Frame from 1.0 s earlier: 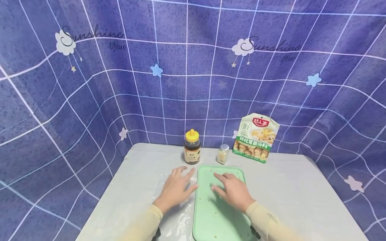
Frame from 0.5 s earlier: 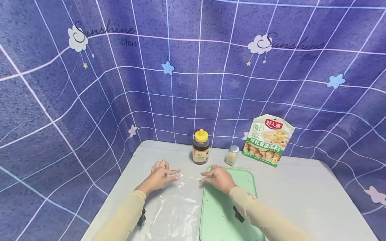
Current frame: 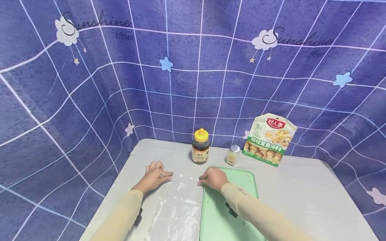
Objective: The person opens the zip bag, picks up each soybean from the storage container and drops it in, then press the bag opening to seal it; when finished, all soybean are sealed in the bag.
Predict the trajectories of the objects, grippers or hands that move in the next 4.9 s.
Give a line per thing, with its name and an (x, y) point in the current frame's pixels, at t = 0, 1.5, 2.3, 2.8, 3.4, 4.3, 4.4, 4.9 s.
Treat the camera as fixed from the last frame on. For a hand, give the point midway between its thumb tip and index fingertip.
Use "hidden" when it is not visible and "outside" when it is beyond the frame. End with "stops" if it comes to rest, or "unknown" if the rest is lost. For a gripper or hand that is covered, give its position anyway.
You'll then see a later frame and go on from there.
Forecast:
clear plastic zip bag: (175, 209) (190, 216) (194, 227) (195, 228) (194, 228) (192, 232) stops
left hand: (168, 176) (184, 181) (198, 190) (196, 192) (196, 191) (196, 192) (196, 192) (192, 192)
right hand: (194, 182) (205, 186) (204, 192) (202, 194) (202, 197) (200, 205) (200, 203) (197, 198)

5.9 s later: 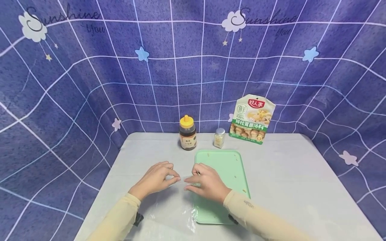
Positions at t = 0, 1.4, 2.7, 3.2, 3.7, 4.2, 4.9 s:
left hand: (175, 180) (168, 177) (156, 175) (156, 176) (163, 180) (163, 185) (166, 179)
right hand: (181, 185) (171, 186) (190, 177) (184, 182) (190, 184) (189, 181) (240, 178)

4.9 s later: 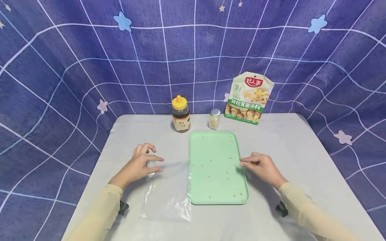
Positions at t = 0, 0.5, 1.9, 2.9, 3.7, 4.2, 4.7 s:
soybean: (237, 171) (236, 170) (170, 161) hidden hidden hidden hidden
soybean: (230, 158) (230, 158) (230, 158) (230, 158) (230, 158) (229, 157) (218, 153)
right hand: (236, 163) (233, 171) (166, 162) (165, 153) (226, 152) (224, 159) (214, 155)

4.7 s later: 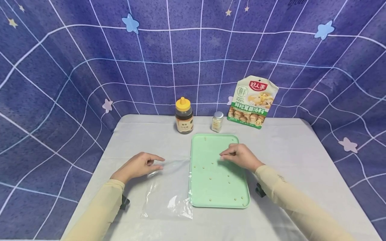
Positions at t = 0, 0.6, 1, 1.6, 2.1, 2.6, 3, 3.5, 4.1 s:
soybean: (220, 155) (171, 155) (164, 157) hidden hidden hidden hidden hidden hidden
soybean: (203, 167) (203, 167) (203, 167) (203, 167) (203, 167) (203, 167) (201, 168) (179, 158) (168, 154)
right hand: (216, 158) (168, 156) (160, 158) (165, 155) (186, 157) (197, 167) (197, 169) (176, 158) (164, 154)

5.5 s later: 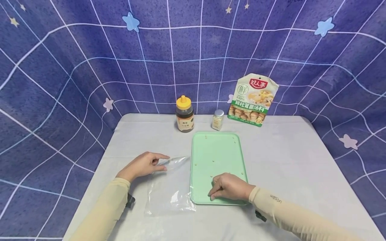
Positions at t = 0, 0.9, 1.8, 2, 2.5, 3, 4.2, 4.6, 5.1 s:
soybean: (210, 197) (184, 160) (166, 154) hidden hidden hidden hidden hidden hidden
soybean: hidden hidden hidden hidden hidden (242, 175) (238, 172) (196, 158) (166, 150)
right hand: (206, 198) (180, 162) (161, 154) (170, 155) (223, 170) (238, 174) (234, 172) (193, 158) (162, 151)

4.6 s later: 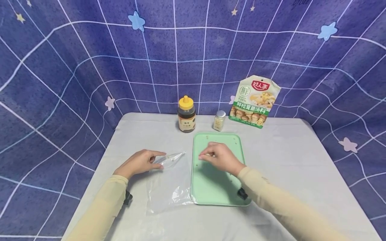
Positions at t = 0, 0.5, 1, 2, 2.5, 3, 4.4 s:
soybean: (199, 158) (169, 150) hidden hidden hidden hidden hidden
soybean: hidden hidden hidden (230, 174) (207, 159) (168, 152) hidden
right hand: (195, 158) (164, 151) (188, 152) (226, 174) (202, 159) (164, 153) (208, 175)

